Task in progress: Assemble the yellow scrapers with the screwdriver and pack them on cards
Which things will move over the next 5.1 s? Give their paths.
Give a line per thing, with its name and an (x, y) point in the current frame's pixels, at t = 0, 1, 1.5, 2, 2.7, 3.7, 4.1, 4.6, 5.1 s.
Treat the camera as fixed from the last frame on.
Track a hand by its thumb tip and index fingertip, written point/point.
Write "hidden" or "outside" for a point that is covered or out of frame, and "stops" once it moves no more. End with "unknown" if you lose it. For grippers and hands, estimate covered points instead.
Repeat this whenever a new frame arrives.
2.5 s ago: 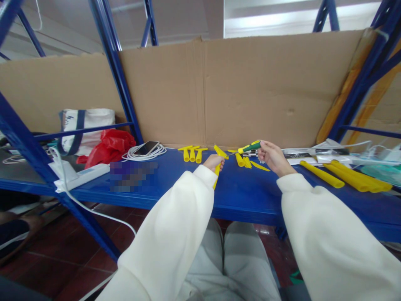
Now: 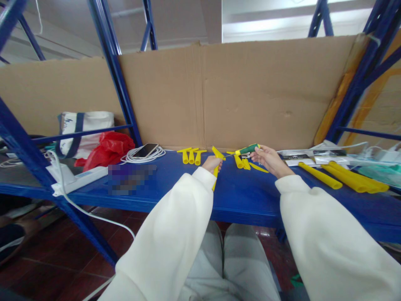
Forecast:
green and yellow screwdriver: (245, 150) (246, 155) (245, 156) (244, 157) (244, 158) (247, 160) (241, 170) stops
right hand: (250, 145)/(254, 149) (254, 145)/(258, 154) (253, 147)/(259, 157) (252, 150)/(257, 160) (250, 150)/(246, 158) (250, 152)/(251, 156) (239, 169)/(241, 168) (241, 169)/(243, 171) (268, 158)/(265, 155)

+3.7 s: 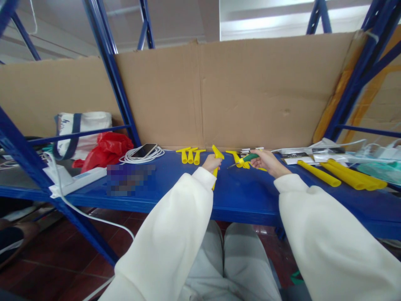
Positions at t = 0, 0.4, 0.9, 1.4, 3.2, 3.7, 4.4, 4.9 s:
green and yellow screwdriver: (246, 159) (241, 169) stops
yellow plastic scraper: (216, 168) (217, 168) (217, 169) (218, 169) (219, 169) (218, 163) (234, 156) (236, 156)
left hand: (222, 162)/(222, 160) (222, 160)/(224, 159) (223, 161)/(224, 160) (223, 162)/(226, 161) (224, 162)/(226, 162) (223, 161)/(223, 150) (229, 166)/(239, 157) (230, 165)/(239, 157)
right hand: (249, 151)/(250, 155) (239, 168)/(240, 167) (240, 168)/(243, 170) (267, 156)/(264, 154) (263, 165)/(261, 166) (262, 163)/(262, 163) (243, 158)/(244, 160) (242, 158)/(243, 161)

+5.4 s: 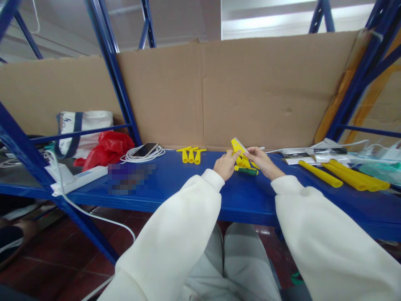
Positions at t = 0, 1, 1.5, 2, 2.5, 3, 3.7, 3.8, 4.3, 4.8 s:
yellow plastic scraper: (236, 152) (235, 154) (224, 163) (225, 166) (225, 165) (226, 165) (226, 166) (226, 166) (232, 169) (233, 169)
left hand: (231, 161)/(240, 153) (227, 164)/(239, 151) (230, 160)/(224, 144) (232, 164)/(226, 149) (231, 164)/(226, 149) (231, 164)/(226, 149) (232, 164)/(227, 149) (232, 163)/(228, 148) (240, 169)/(240, 150) (241, 172)/(242, 152)
right hand: (241, 153)/(246, 152) (244, 153)/(244, 156) (264, 165)/(259, 162) (264, 165)/(259, 163) (264, 166)/(260, 164) (261, 165)/(261, 167) (265, 165)/(262, 167) (265, 165)/(263, 167) (245, 154)/(248, 154) (242, 155)/(247, 153)

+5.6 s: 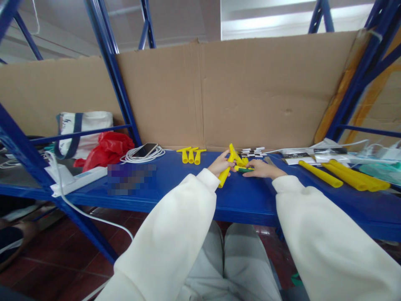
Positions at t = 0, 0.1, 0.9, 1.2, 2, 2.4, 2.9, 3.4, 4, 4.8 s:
green and yellow screwdriver: (244, 170) (244, 169) (247, 156) (248, 153) stops
left hand: (236, 165)/(232, 149) (234, 164)/(231, 149) (226, 162)/(219, 150) (227, 164)/(222, 152) (227, 165)/(223, 153) (226, 166)/(223, 153) (226, 166)/(223, 153) (229, 164)/(224, 153) (228, 164)/(222, 153) (230, 164)/(226, 152)
right hand: (243, 172)/(245, 170) (244, 173)/(245, 170) (249, 159)/(247, 154) (249, 157)/(249, 153) (249, 157)/(249, 153) (250, 157)/(250, 153) (249, 157)/(250, 153) stops

